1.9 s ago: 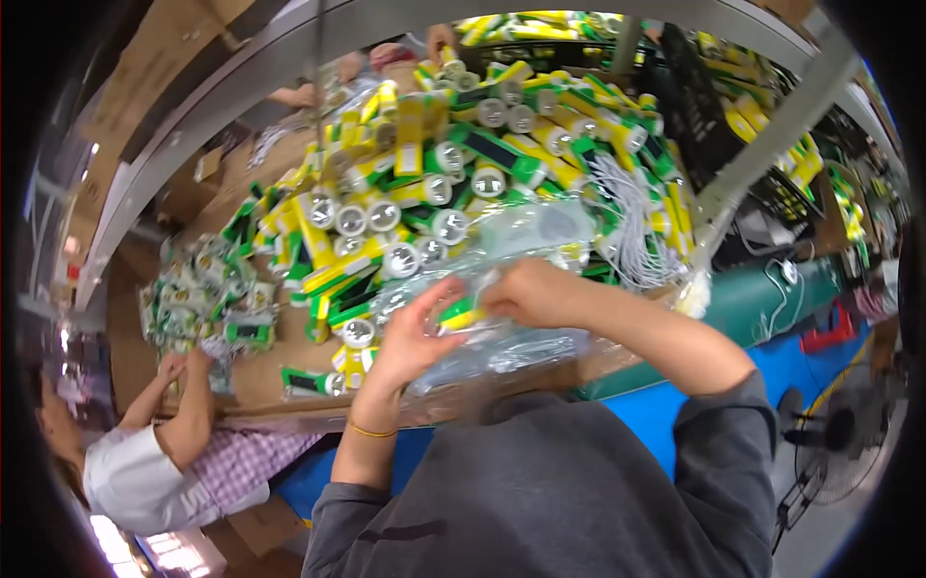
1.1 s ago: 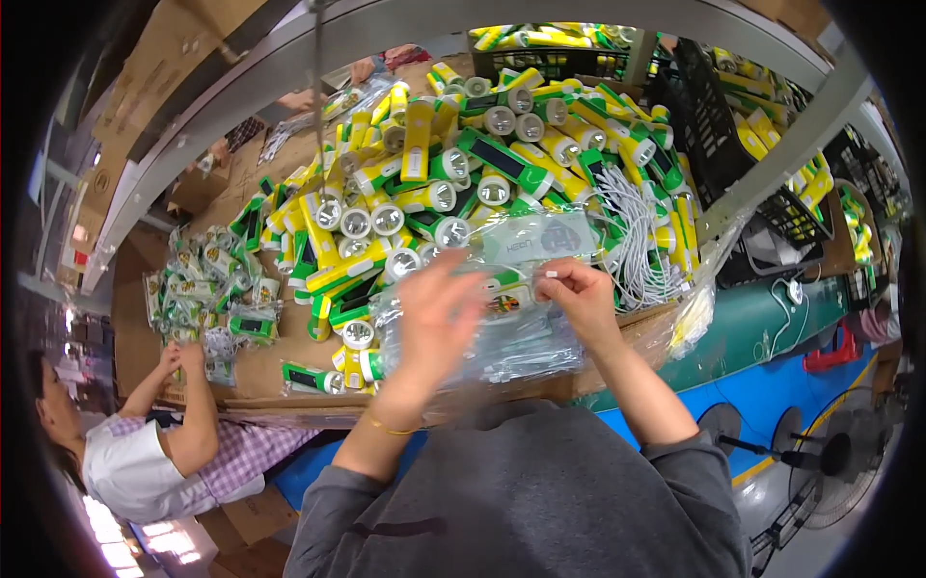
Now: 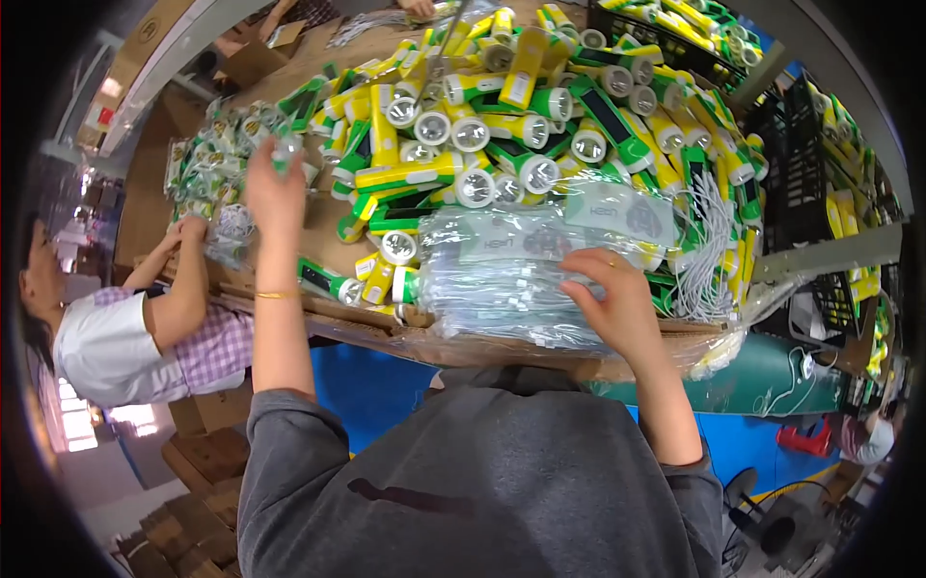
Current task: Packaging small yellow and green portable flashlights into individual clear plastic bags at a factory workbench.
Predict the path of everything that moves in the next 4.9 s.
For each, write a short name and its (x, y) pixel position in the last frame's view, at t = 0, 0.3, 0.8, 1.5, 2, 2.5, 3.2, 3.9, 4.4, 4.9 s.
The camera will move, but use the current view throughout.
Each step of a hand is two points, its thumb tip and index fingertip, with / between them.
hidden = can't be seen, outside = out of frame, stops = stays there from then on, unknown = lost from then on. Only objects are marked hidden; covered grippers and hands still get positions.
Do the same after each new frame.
yellow and green flashlight: (284, 159) (301, 178) (301, 178) (301, 178) (301, 178) (301, 178) (301, 178) hidden hidden hidden
clear plastic bag: (284, 156) (301, 178) (301, 178) (301, 178) (301, 178) (301, 178) (301, 178) hidden hidden hidden
yellow and green flashlight: (611, 123) (611, 123) (611, 123) (611, 123) (611, 123) (537, 248) (579, 263) (549, 274) (560, 258) (501, 228)
clear plastic bag: (499, 238) (534, 247) (531, 254) (568, 256) (565, 255) (554, 223) (581, 260) (532, 264) (551, 259) (594, 254)
white charging cable: hidden hidden hidden hidden hidden hidden (697, 273) (549, 234) (572, 259) hidden
left hand: (319, 159)/(297, 143) (525, 274)/(528, 254) (504, 265)/(512, 258) (543, 263)/(542, 253) (479, 257)/(481, 237) (499, 269)/(511, 232) (492, 282)/(528, 260) (516, 297)/(530, 242) (503, 290)/(522, 237) (579, 264)/(592, 243)
right hand: (573, 283)/(572, 262) (559, 269)/(555, 255) (531, 263)/(531, 255) (593, 255)/(597, 237) (618, 147)/(638, 115) (578, 249)/(558, 176) (691, 265)/(703, 276) (578, 233)/(576, 218) (633, 268)/(629, 239) (616, 261)/(618, 257)

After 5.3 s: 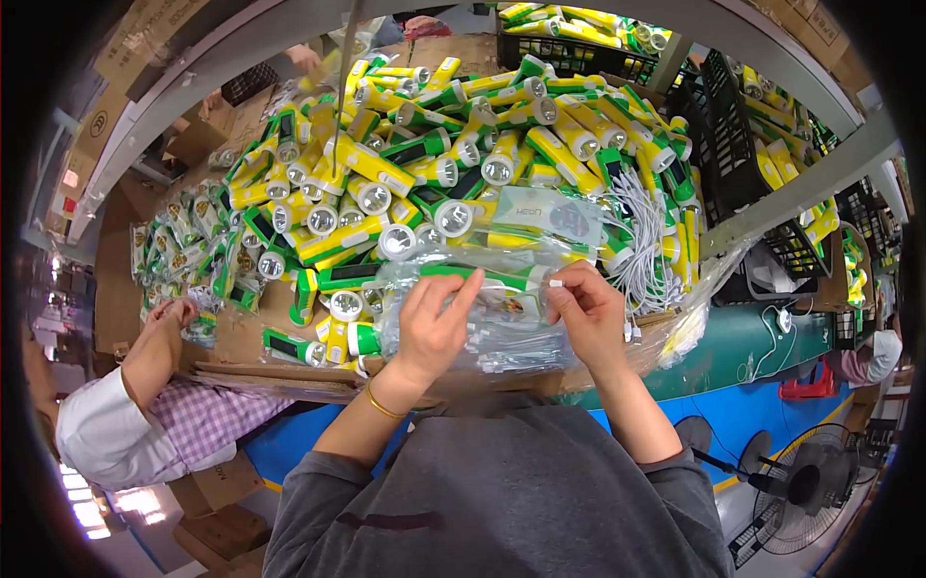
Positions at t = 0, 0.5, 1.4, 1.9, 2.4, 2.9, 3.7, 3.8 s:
yellow and green flashlight: (485, 277) (526, 286) (209, 254) (223, 271) (223, 271) hidden hidden hidden
clear plastic bag: (492, 289) (531, 294) (209, 250) (223, 271) (223, 271) hidden hidden hidden
clear plastic bag: (550, 218) (550, 218) (550, 218) (550, 218) (540, 207) (500, 262) (478, 284) (476, 282)
left hand: (468, 300)/(476, 280) (497, 302)/(496, 290) (202, 272)/(201, 268) (462, 321)/(464, 299) (472, 303)/(473, 281) (459, 289)/(466, 277) (464, 308)/(459, 307) (450, 301)/(448, 300)
right hand: (552, 291)/(550, 285) (531, 303)/(527, 290) (551, 301)/(550, 281) (503, 326)/(513, 310) (548, 249)/(548, 233) (494, 298)/(496, 288) (513, 315)/(509, 305) (518, 308)/(516, 299)

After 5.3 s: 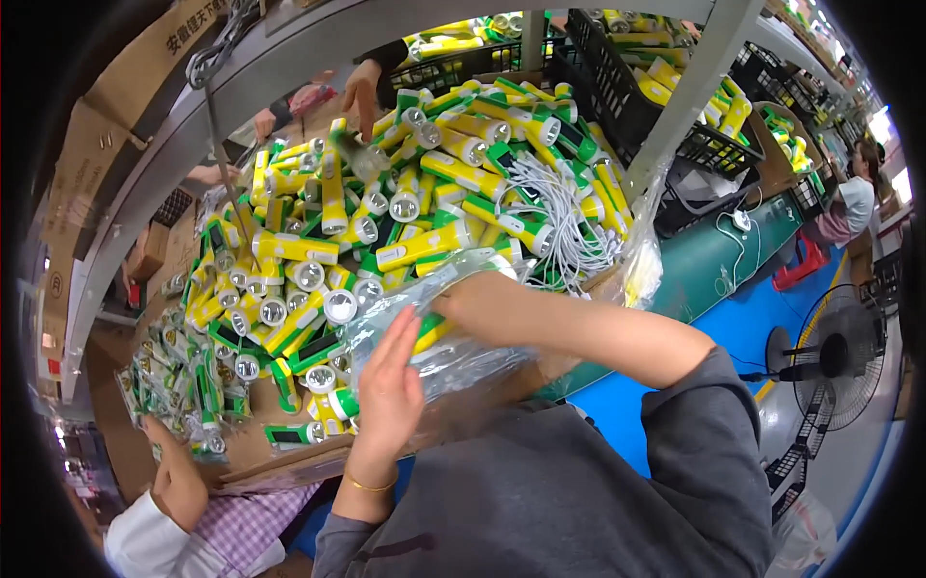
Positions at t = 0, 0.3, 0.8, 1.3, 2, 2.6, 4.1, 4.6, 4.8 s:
clear plastic bag: (420, 303) (426, 303) (423, 304) (422, 338) (434, 301) (379, 324) (204, 393) stops
yellow and green flashlight: (430, 328) (431, 297) (422, 304) (417, 333) (436, 293) (375, 322) (204, 393) stops
white charging cable: hidden (547, 195) (558, 237) (368, 323) (425, 322) hidden hidden hidden hidden
left hand: (399, 372)/(410, 322) (386, 378)/(396, 346) (379, 375)/(393, 345) (392, 354)/(393, 313) (380, 361)/(395, 332) (463, 297)/(453, 280) (415, 322)/(416, 321) (410, 337)/(410, 331) (420, 334)/(421, 324)
right hand: (467, 316)/(453, 302) (547, 217)/(548, 208) (578, 259)/(569, 257) (391, 290)/(386, 291) (491, 270)/(474, 245) (469, 289)/(464, 285) (448, 316)/(442, 308) (447, 307)/(443, 305) (474, 288)/(470, 281)

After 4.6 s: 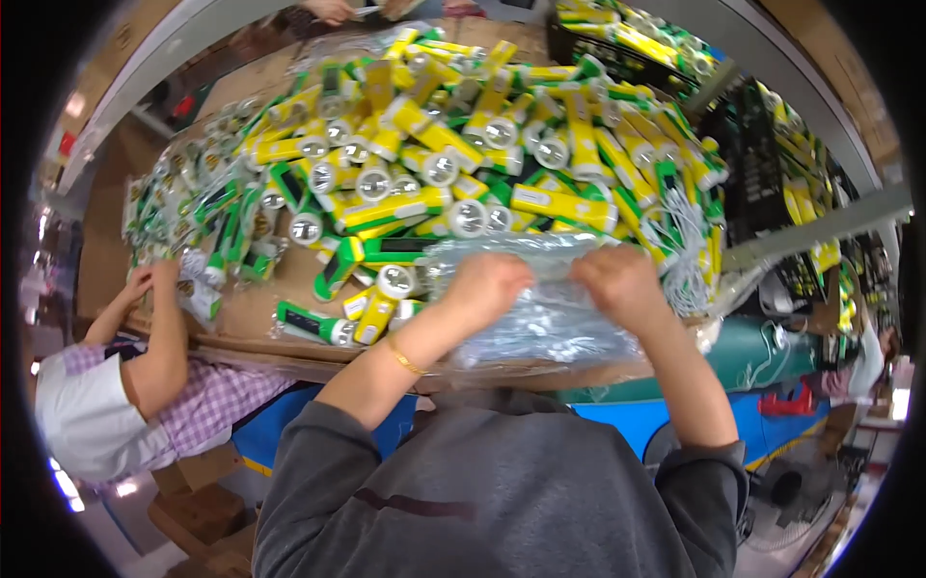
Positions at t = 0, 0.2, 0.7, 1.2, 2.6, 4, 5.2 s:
clear plastic bag: (547, 269) (576, 270) (592, 279) (551, 279) (559, 272) (639, 282) (265, 231)
yellow and green flashlight: (582, 133) (582, 133) (582, 133) (581, 119) (591, 276) (642, 282) (265, 231)
left hand: (527, 286)/(528, 280) (549, 291)/(552, 282) (548, 281)/(547, 272) (502, 322)/(516, 318) (518, 305)/(542, 266) (593, 285)/(589, 281) (502, 287)/(506, 283)
right hand: (585, 279)/(588, 276) (626, 277)/(631, 270) (627, 298)/(628, 283) (563, 139)/(584, 138) (743, 191)/(733, 170) (675, 290)/(673, 289) (535, 296)/(538, 291)

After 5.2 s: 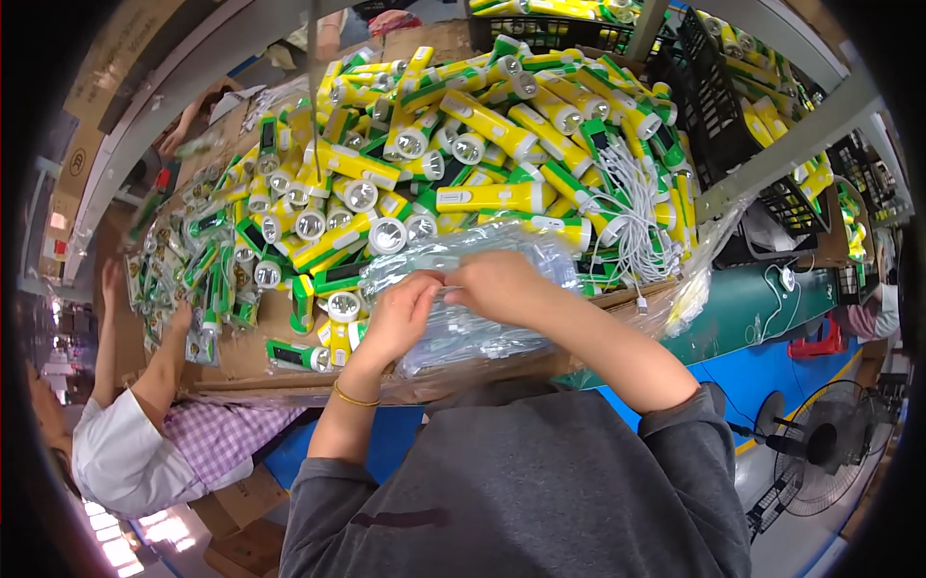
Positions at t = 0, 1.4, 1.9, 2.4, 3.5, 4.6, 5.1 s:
clear plastic bag: (456, 275) (513, 256) (487, 247) (488, 266) (500, 269) (486, 261) (488, 253)
yellow and green flashlight: (489, 198) (489, 198) (489, 198) (478, 176) (515, 261) (482, 258) (490, 249)
left hand: (434, 292)/(439, 286) (486, 287)/(486, 281) (414, 279)/(409, 270) (420, 320)/(442, 306) (454, 304)/(460, 267) (423, 271)/(426, 240) (360, 256)/(364, 250)
right hand: (466, 294)/(470, 288) (562, 274)/(562, 256) (588, 238)/(591, 231) (497, 194)/(496, 166) (607, 129)/(607, 132) (555, 244)/(559, 240) (589, 230)/(581, 217)

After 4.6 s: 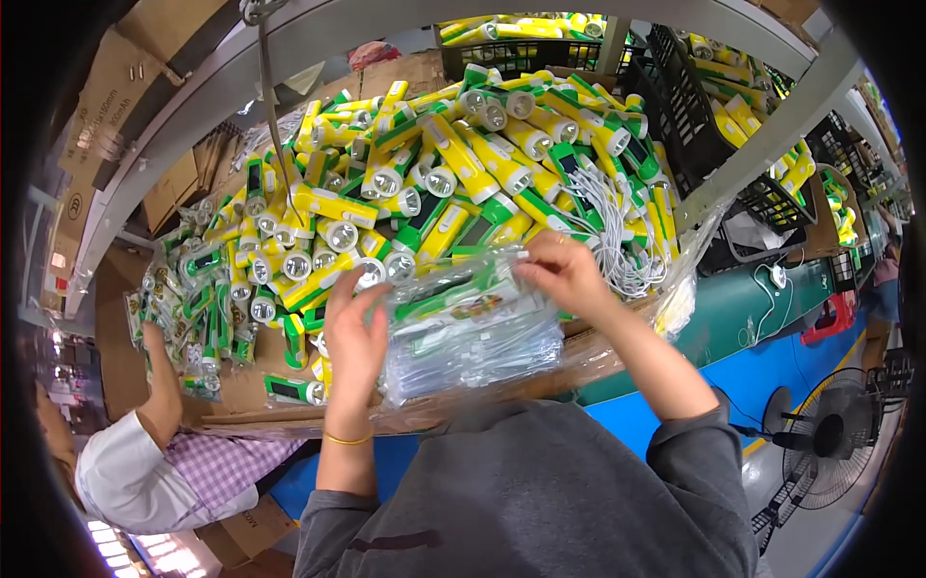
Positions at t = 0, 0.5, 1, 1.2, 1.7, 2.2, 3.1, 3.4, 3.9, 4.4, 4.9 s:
yellow and green flashlight: (451, 293) (477, 285) hidden hidden hidden hidden hidden hidden hidden hidden hidden
clear plastic bag: hidden hidden (478, 293) (454, 283) (472, 278) (478, 290) (457, 306) (443, 295) (467, 292) (462, 291) (458, 300)
yellow and green flashlight: hidden hidden hidden hidden hidden (441, 201) (421, 181) (427, 333) (470, 288) (455, 284) (468, 310)
white charging cable: hidden hidden hidden hidden hidden hidden hidden hidden (589, 226) (458, 167) (503, 264)
left hand: (398, 309)/(398, 280) (340, 297)/(344, 290) (261, 265)/(256, 251) (419, 312)/(420, 296) (431, 314)/(434, 305) (475, 326)/(462, 320) (402, 342)/(411, 318) (413, 337)/(418, 290) (420, 328)/(437, 293) (418, 315)/(419, 283) (446, 352)/(439, 296)
right hand: (522, 274)/(526, 270) (547, 260)/(538, 248) (457, 328)/(464, 321) (458, 314)/(465, 312) (533, 284)/(536, 280) (505, 320)/(501, 309) (410, 239)/(420, 180) (454, 337)/(428, 307) (590, 253)/(586, 236) (494, 197)/(478, 194) (545, 324)/(543, 322)

